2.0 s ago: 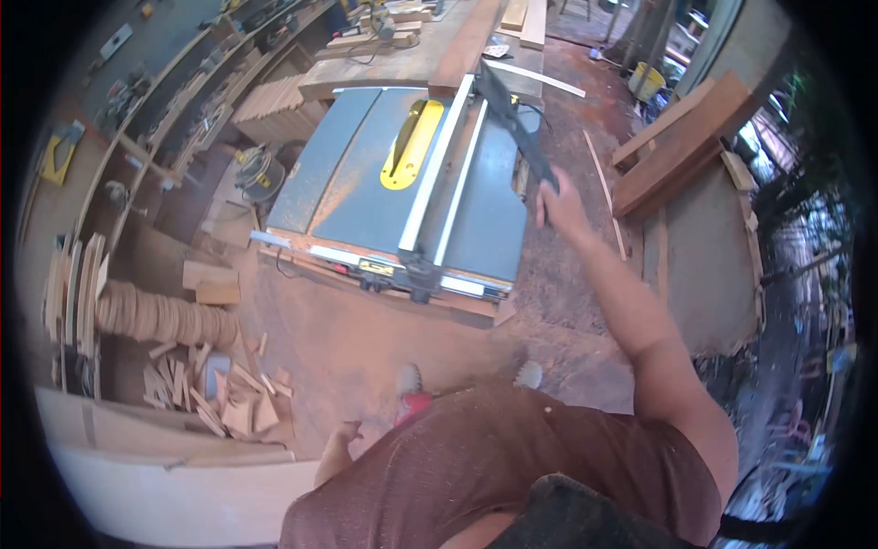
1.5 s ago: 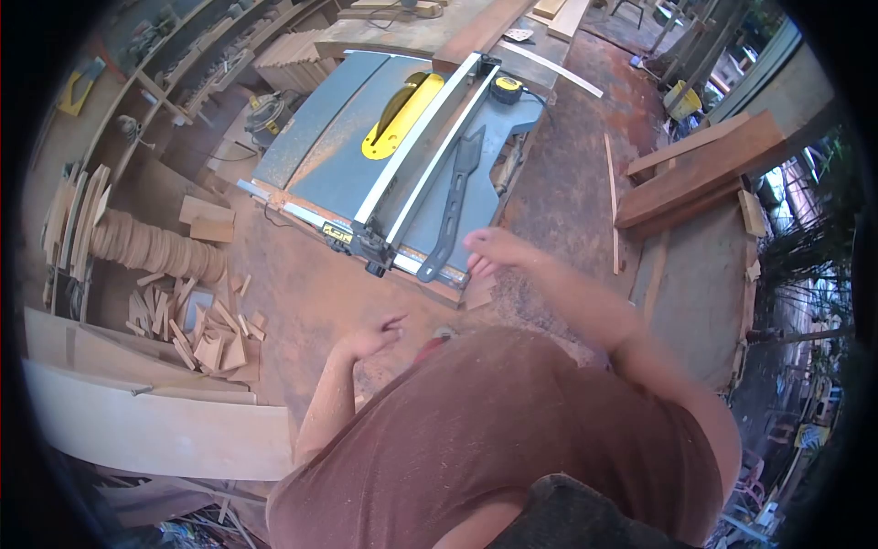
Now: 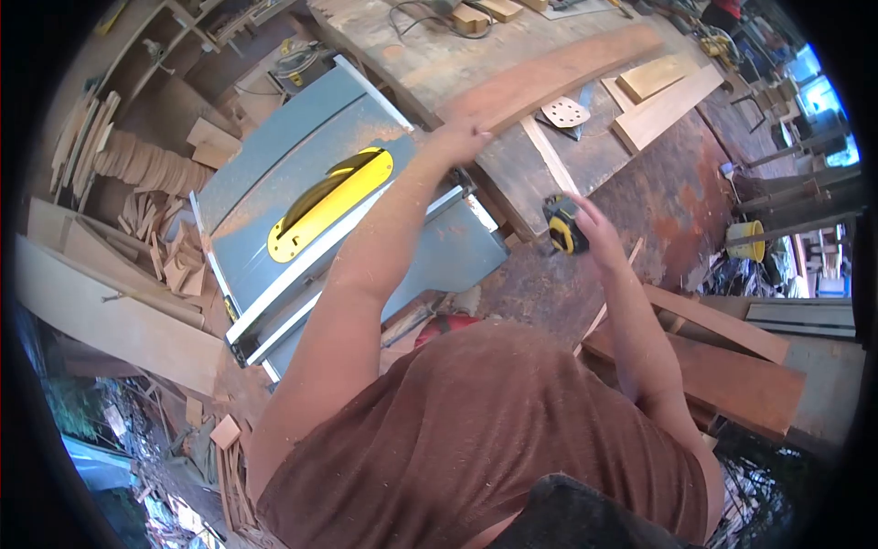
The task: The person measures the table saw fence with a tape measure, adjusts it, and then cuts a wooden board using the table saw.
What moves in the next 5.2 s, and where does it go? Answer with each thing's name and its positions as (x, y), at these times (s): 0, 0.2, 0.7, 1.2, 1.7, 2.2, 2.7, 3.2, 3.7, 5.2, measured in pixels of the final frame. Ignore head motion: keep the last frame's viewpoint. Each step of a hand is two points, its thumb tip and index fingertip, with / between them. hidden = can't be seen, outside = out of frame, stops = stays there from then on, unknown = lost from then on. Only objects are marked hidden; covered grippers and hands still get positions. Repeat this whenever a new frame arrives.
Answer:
yellow and black tape measure: (564, 226) (546, 191) (547, 212) (539, 207) (535, 210) (539, 219) (436, 317) (293, 477) (230, 475) (240, 177)
left hand: (493, 130)/(477, 133) (539, 152)/(530, 152) (459, 94)/(451, 92) (446, 104)/(440, 103) (444, 105)/(441, 103) (469, 85)/(451, 73) (408, 272)/(434, 271) (272, 450)/(283, 450) (224, 452)/(232, 459) (254, 197)/(254, 191)
right hand: (577, 211)/(565, 191) (536, 178)/(548, 153) (538, 199)/(543, 179) (530, 205)/(540, 179) (526, 209)/(538, 181) (534, 203)/(537, 183) (463, 320)/(456, 263) (367, 421)/(361, 395) (346, 387)/(357, 377) (339, 389)/(347, 379)

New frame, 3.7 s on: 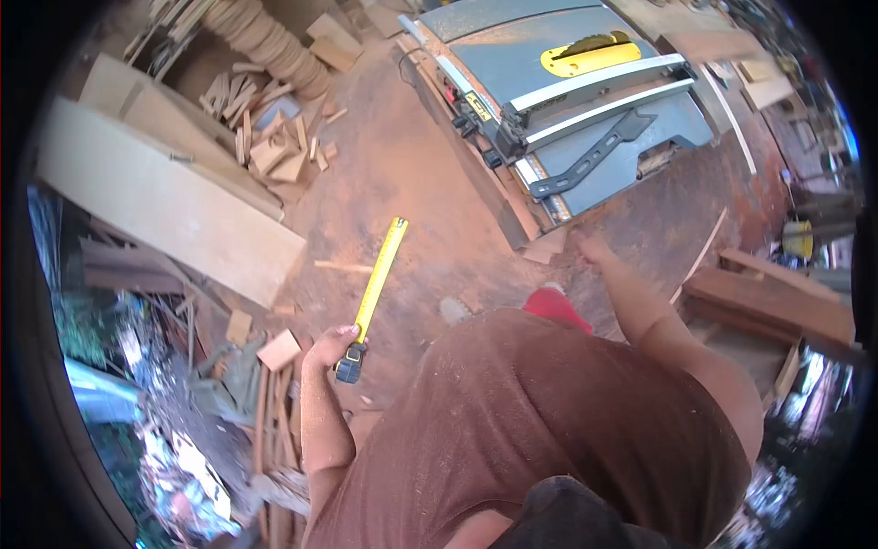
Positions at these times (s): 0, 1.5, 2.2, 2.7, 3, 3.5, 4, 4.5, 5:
yellow and black tape measure: (351, 362) (500, 5) (509, 5) stops
table saw rip fence: (601, 99) (601, 99) (606, 121) (600, 115) (599, 114) (599, 111) (597, 106) stops
left hand: (357, 320)/(364, 335) (526, 23)/(516, 23) (533, 26)/(520, 23) stops
right hand: (570, 231)/(572, 228) (568, 228)/(570, 223) (486, 158)/(494, 162) (488, 154)/(500, 159) (489, 155)/(501, 160) (489, 153)/(500, 161) (492, 146)/(507, 154) stops

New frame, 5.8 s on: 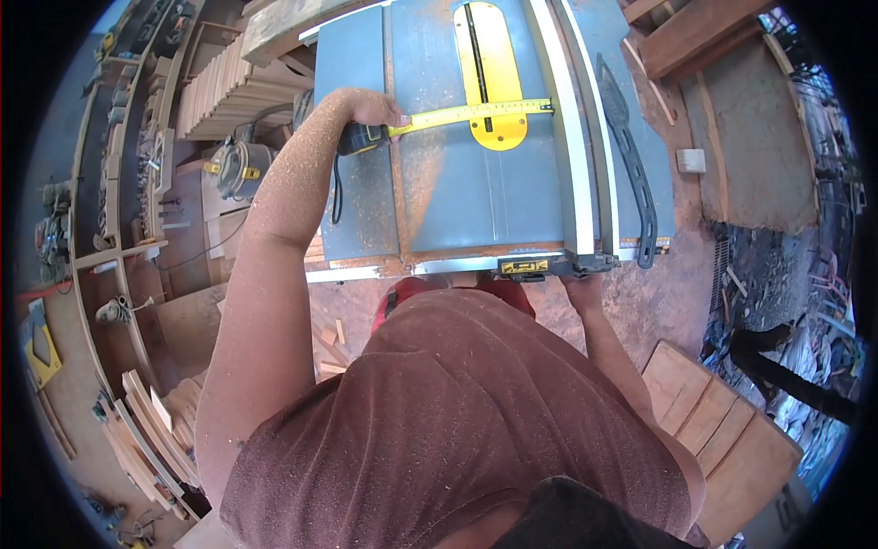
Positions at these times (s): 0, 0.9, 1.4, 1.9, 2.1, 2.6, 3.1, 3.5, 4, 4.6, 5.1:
long reddish wooden board: hidden hidden outside outside outside outside outside outside (345, 70) (447, 356) (501, 411)
yellow and black tape measure: (361, 137) (361, 138) (295, 185) (298, 227) (316, 235) (326, 212) (324, 200) stops
table saw rip fence: (580, 126) (594, 98) stops
left hand: (412, 118)/(395, 134) (410, 122)/(395, 136) (301, 137)/(310, 153) (286, 204)/(292, 209) (307, 213)/(310, 217) (320, 190)/(307, 175) (309, 214)/(296, 198) (271, 206)/(255, 194) (314, 179)/(298, 140) (408, 321)/(409, 291) (486, 435)/(484, 396)
right hand: (556, 265)/(569, 248) (639, 218)/(637, 214) (551, 315)/(560, 312) (450, 297)/(456, 285) (353, 259)/(365, 241) (373, 3)/outside outside outside (364, 283)/(388, 229) (465, 499)/(486, 492) (504, 534)/(505, 517)

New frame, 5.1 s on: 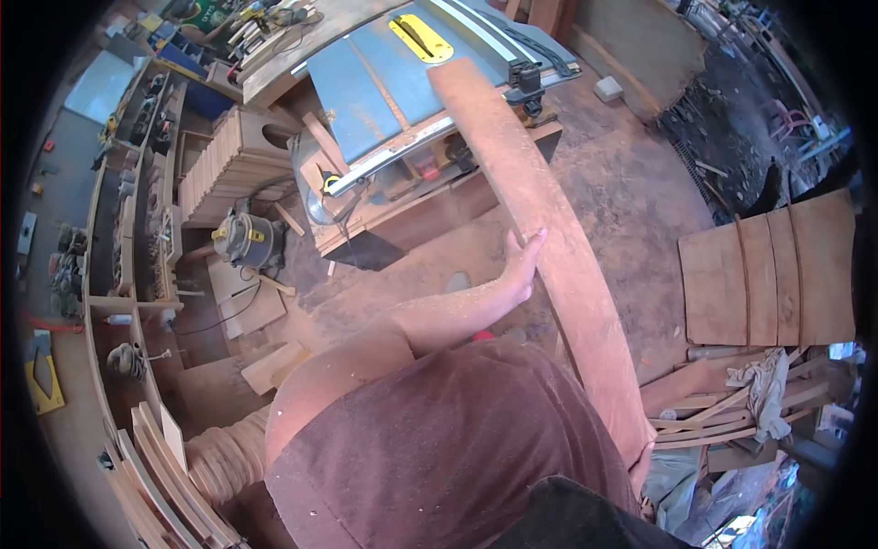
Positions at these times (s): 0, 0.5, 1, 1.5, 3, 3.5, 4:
long reddish wooden board: (546, 220) (577, 189) (569, 181) (571, 184) (583, 201) (572, 191) (572, 188)
left hand: (542, 226)/(523, 219) (499, 106)/(463, 86) (489, 97)/(458, 75) (487, 95)/(456, 73) (482, 90)/(453, 75) (490, 98)/(459, 78) (483, 86)/(454, 70)
right hand: (655, 442)/(643, 430) (696, 396)/(686, 388) (688, 394)/(673, 387) (690, 393)/(675, 388) (687, 385)/(675, 380) (688, 396)/(677, 390) (686, 386)/(676, 380)

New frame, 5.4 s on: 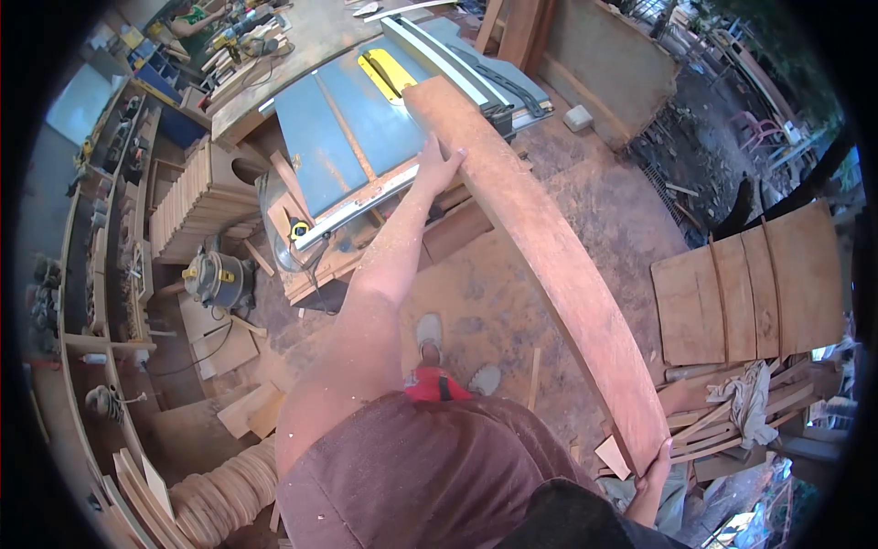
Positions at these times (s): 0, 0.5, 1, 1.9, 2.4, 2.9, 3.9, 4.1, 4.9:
long reddish wooden board: (546, 240) (540, 232) (532, 224) (521, 202) (506, 188) (493, 170) (463, 138) (457, 132) (441, 111)
left hand: (459, 145)/(426, 129) (449, 130)/(417, 117) (444, 121)/(421, 116) (454, 131)/(425, 126) stops
right hand: (670, 437)/(658, 431) (665, 421)/(652, 415) (659, 411)/(646, 405) unknown

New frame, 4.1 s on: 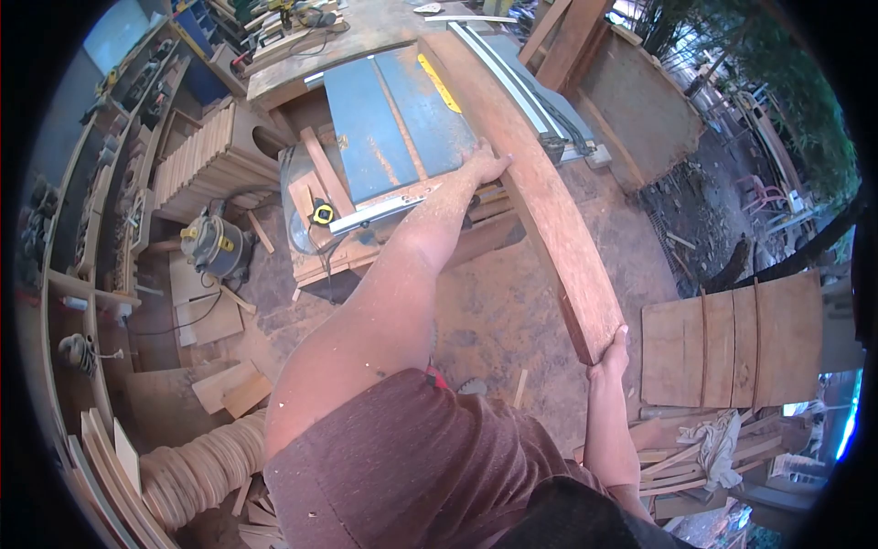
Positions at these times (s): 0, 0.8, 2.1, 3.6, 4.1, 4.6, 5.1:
long reddish wooden board: (519, 154) (507, 130) (484, 97) (468, 72) (473, 73) (467, 72) (475, 78)
black plastic push stick: (551, 111) (551, 111) (551, 111) (551, 111) (551, 111) (545, 103) (585, 139)
right hand: (626, 322)/(612, 322) (611, 282)/(601, 281) (581, 209)/(570, 212) (560, 154)/(552, 166) (552, 149)/(553, 160) (567, 132)/(579, 128) (610, 192)/(611, 188)

